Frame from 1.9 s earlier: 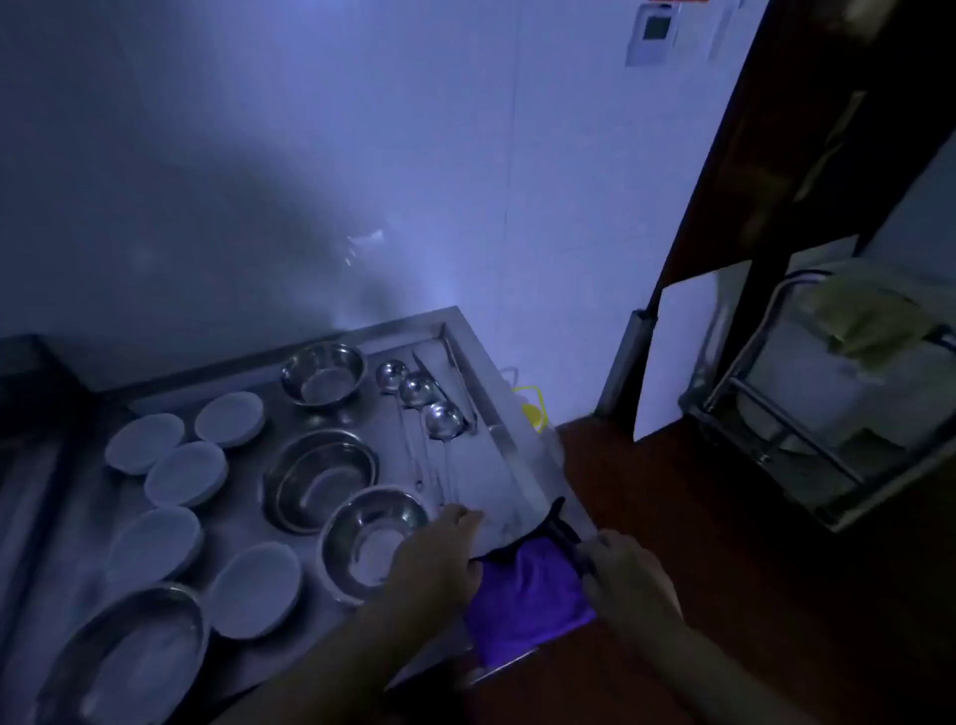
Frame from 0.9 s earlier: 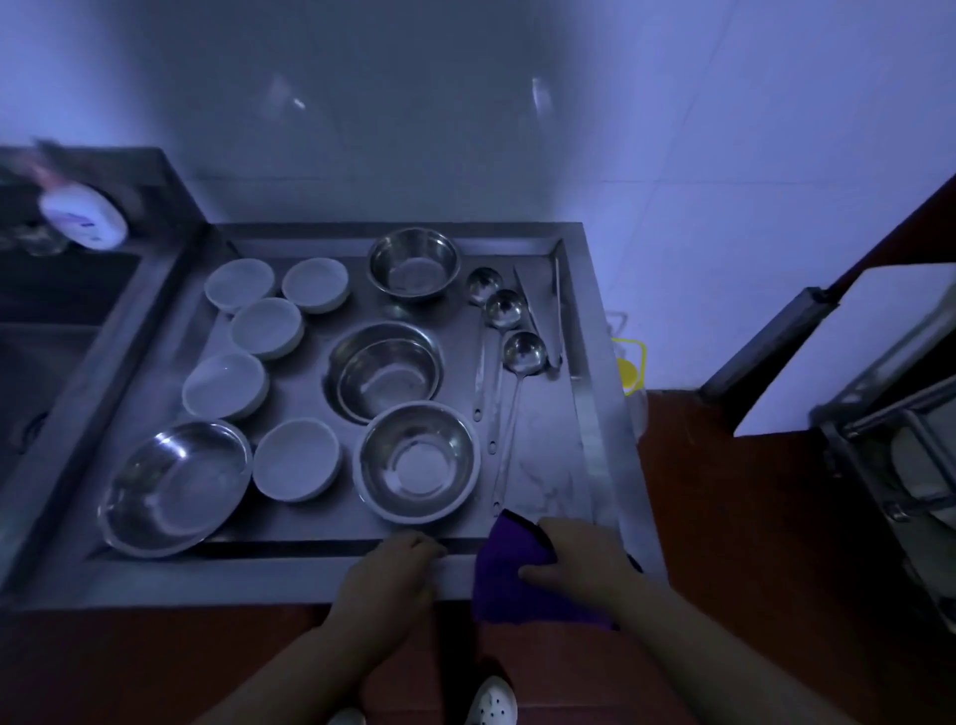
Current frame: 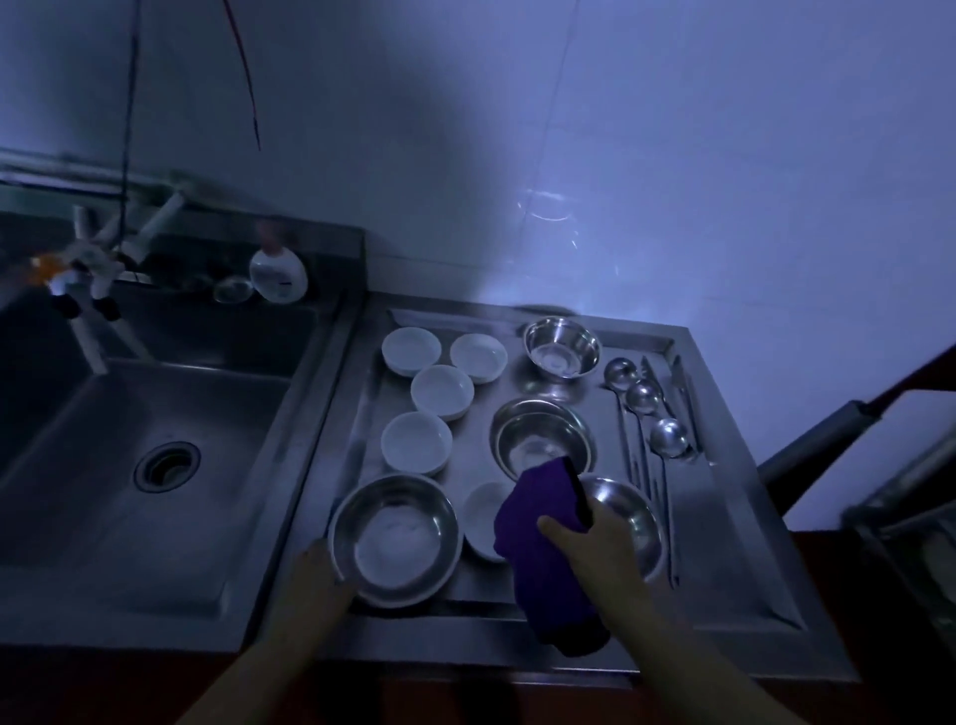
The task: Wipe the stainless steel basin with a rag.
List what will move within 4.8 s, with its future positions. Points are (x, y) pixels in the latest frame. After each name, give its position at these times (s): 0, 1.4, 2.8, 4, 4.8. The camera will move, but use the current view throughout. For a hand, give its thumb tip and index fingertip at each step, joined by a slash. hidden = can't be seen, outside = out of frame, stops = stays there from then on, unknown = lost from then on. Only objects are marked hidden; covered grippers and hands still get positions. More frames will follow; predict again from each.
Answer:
purple rag: (547, 550) (558, 312) (443, 311) (422, 292) (431, 289)
large stainless steel basin: (394, 540) (430, 324) (409, 274) (433, 238) (426, 244)
left hand: (354, 574)/(350, 558) (355, 334)/(351, 333) (319, 274)/(337, 256) (321, 281)/(338, 228) (306, 271)/(322, 250)
right hand: (537, 519)/(553, 499) (535, 330)/(569, 301) (419, 353)/(385, 325) (380, 320)/(352, 285) (390, 325)/(357, 289)

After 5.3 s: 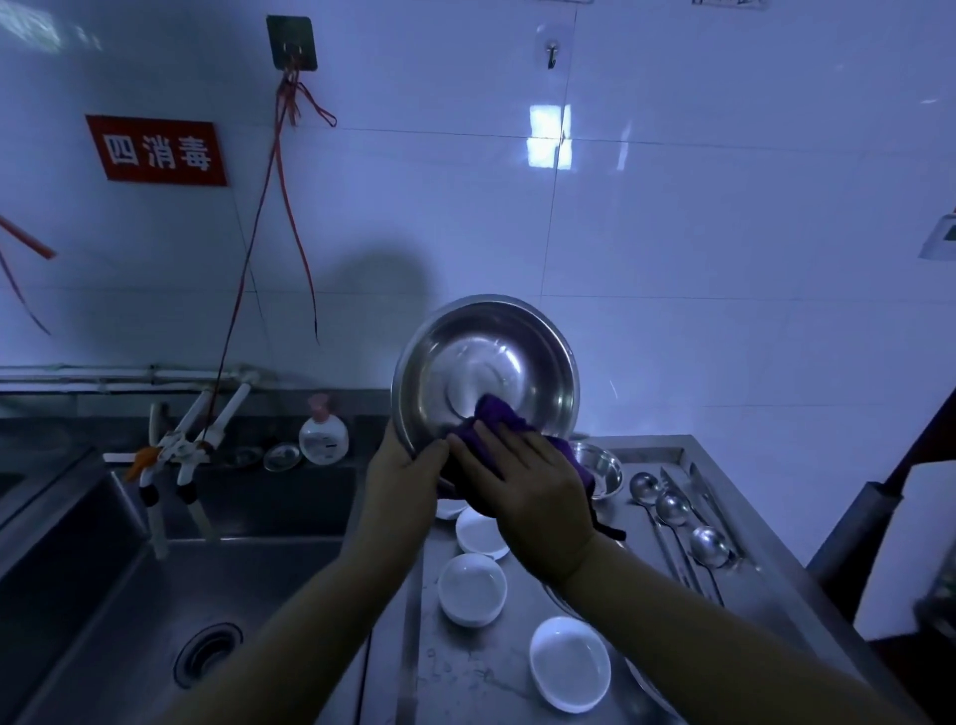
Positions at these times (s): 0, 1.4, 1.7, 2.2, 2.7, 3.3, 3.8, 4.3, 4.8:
purple rag: (505, 441) (490, 451) (532, 411) (521, 463) (554, 416) (511, 469) (520, 463) (540, 445) (519, 411)
large stainless steel basin: (485, 389) (481, 404) (485, 426) (492, 436) (489, 452) (480, 435) (480, 420) (498, 466) (498, 444)
left hand: (445, 446)/(452, 410) (428, 447)/(434, 411) (421, 451)/(442, 409) (430, 424)/(454, 399) (436, 414)/(458, 390) (422, 396)/(439, 388) (447, 494)/(455, 480) (455, 453)/(474, 468) (444, 411)/(489, 429)
right hand: (469, 463)/(455, 434) (492, 503)/(453, 454) (541, 480)/(508, 435) (514, 528)/(455, 474) (526, 469)/(500, 422) (525, 477)/(509, 475) (521, 479)/(517, 455) (501, 473)/(530, 408) (477, 441)/(481, 424)

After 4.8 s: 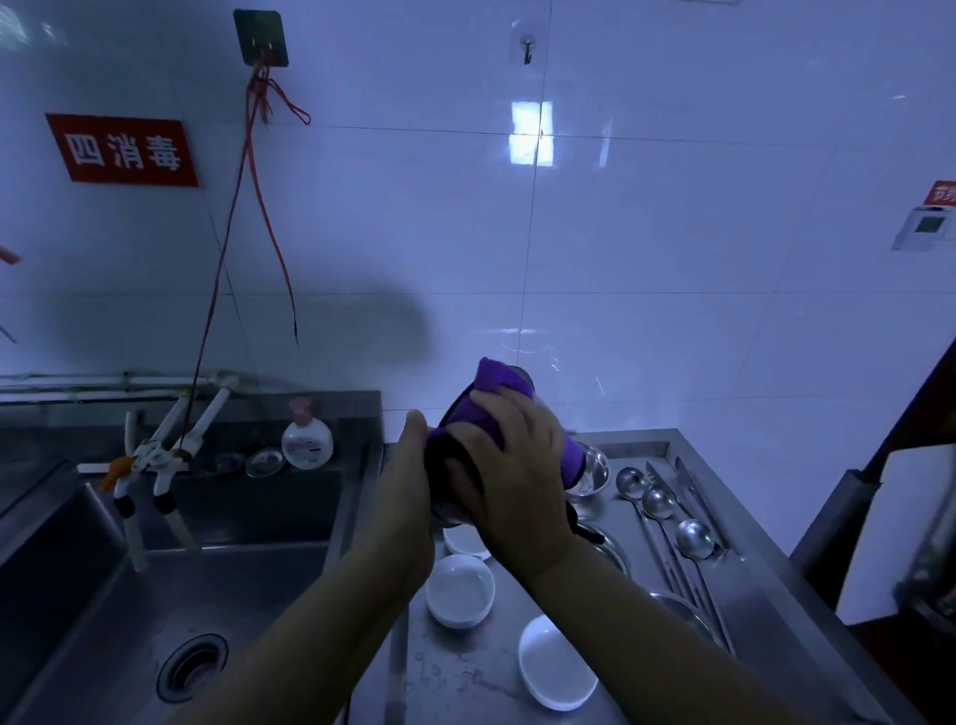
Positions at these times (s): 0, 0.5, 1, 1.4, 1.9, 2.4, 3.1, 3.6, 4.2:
purple rag: (496, 411) (512, 397) (492, 420) (518, 368) (491, 396) (500, 412) (523, 477) (486, 412) (477, 507)
large stainless steel basin: (475, 445) (472, 448) (463, 426) (470, 418) (465, 394) (445, 397) (441, 417) (452, 465) (409, 444)
left hand: (419, 413)/(466, 430) (413, 415)/(446, 425) (385, 393)/(430, 398) (396, 395)/(440, 397) (418, 383)/(470, 386) (404, 397)/(448, 399) (368, 387)/(401, 390) (405, 402)/(406, 449) (336, 387)/(357, 427)
right hand: (453, 443)/(458, 426) (511, 389)/(500, 357) (493, 451)/(477, 427) (503, 391)/(491, 350) (449, 437)/(430, 407) (459, 442)/(454, 407) (531, 435)/(517, 396) (499, 426)/(467, 396) (477, 425)/(452, 418)

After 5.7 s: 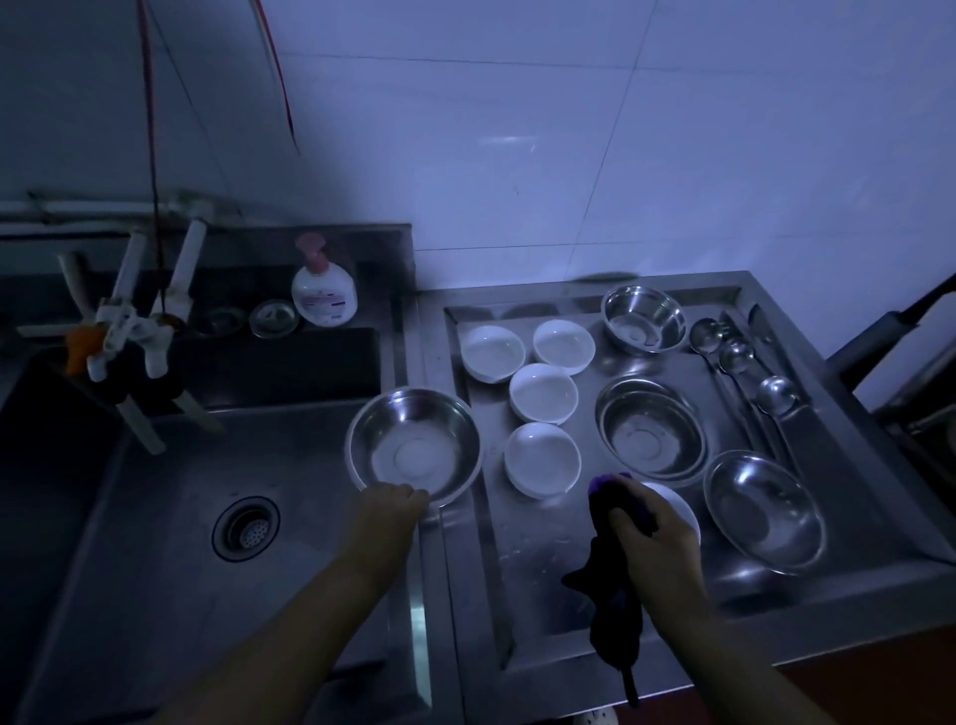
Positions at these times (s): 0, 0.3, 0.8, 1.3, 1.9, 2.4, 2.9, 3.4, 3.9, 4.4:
purple rag: (612, 576) (624, 580) (725, 605) (900, 575) outside (942, 469) outside outside outside outside
medium stainless steel basin: (763, 511) (763, 511) (763, 511) (763, 511) (780, 504) (840, 451) outside outside outside outside
left hand: (371, 564)/(403, 541) (379, 555)/(407, 537) (526, 549)/(530, 493) (731, 531)/(719, 518) (791, 538)/(803, 541) (858, 465)/(846, 443) outside outside outside outside
right hand: (608, 511)/(602, 484) (623, 518)/(617, 488) (735, 540)/(734, 509) (914, 513)/(920, 486) outside (921, 460)/(937, 441) (924, 428)/(935, 368) outside outside outside

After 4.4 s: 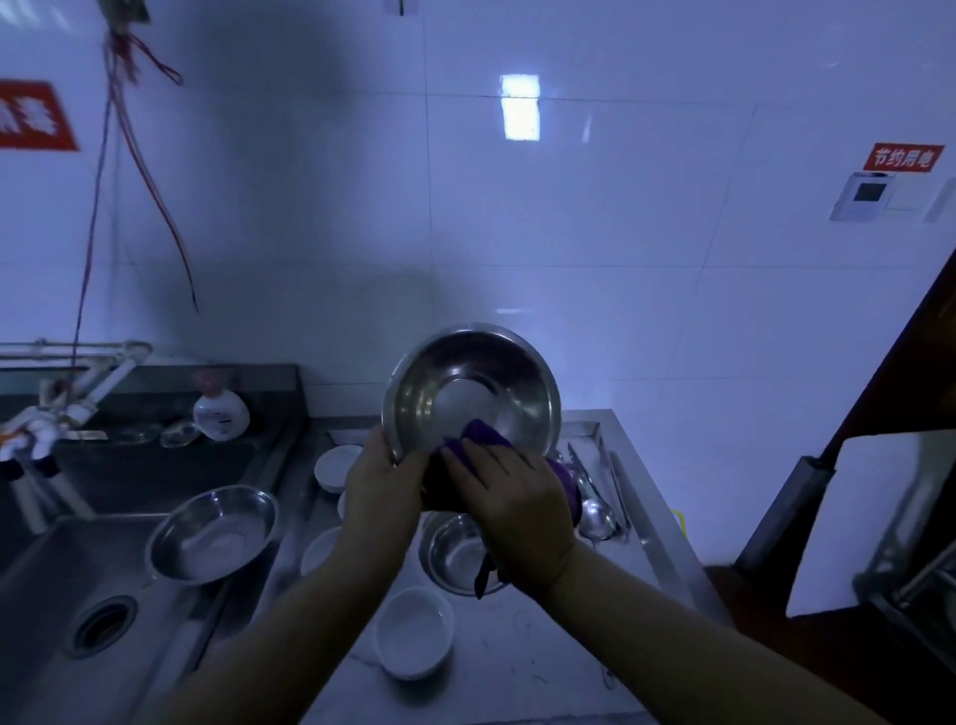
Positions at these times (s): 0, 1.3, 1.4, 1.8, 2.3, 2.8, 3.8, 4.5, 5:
purple rag: (485, 456) (448, 451) (443, 449) (473, 461) (461, 451) (540, 420) (501, 448) (495, 484) (531, 431)
medium stainless steel basin: (472, 411) (425, 421) (425, 422) (448, 451) (462, 413) (488, 420) (472, 444) (468, 439) (457, 458)
left hand: (430, 449)/(427, 430) (399, 461)/(391, 433) (390, 461)/(384, 432) (404, 445)/(422, 422) (418, 442)/(430, 416) (430, 445)/(456, 404) (423, 457)/(442, 430) (411, 456)/(400, 396) (419, 464)/(430, 472)
right hand: (456, 479)/(448, 450) (425, 481)/(418, 459) (417, 481)/(410, 461) (472, 482)/(454, 475) (475, 524)/(447, 451) (470, 454)/(452, 405) (511, 502)/(482, 469) (500, 504)/(483, 482) (525, 427)/(529, 387)

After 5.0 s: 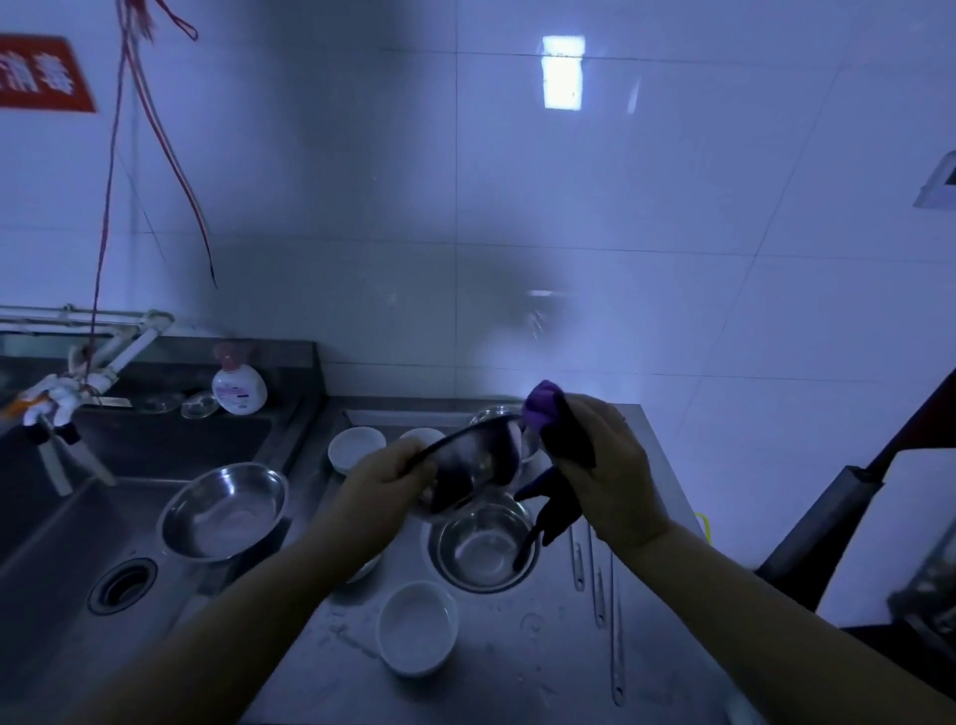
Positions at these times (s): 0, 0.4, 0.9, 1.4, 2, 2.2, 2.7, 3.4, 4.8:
purple rag: (554, 441) (515, 412) (505, 398) (503, 382) (484, 422) (493, 394) (482, 372) (508, 426) (480, 453)
medium stainless steel basin: (471, 463) (494, 453) (477, 452) (454, 441) (439, 431) (450, 444) (448, 438) (451, 399) (401, 430)
left hand: (428, 468)/(439, 480) (435, 411)/(485, 436) (425, 405)/(454, 414) (386, 394)/(416, 406) (365, 391)/(402, 394) (384, 393)/(410, 407) (389, 379)/(416, 389) (393, 384)/(450, 384) (328, 422)/(370, 412)
right hand: (548, 437)/(555, 392) (486, 458)/(486, 414) (513, 387)/(499, 366) (501, 381)/(495, 348) (479, 454)/(474, 411) (495, 401)/(489, 361) (486, 367)/(476, 340) (497, 449)/(516, 396) (480, 454)/(479, 422)

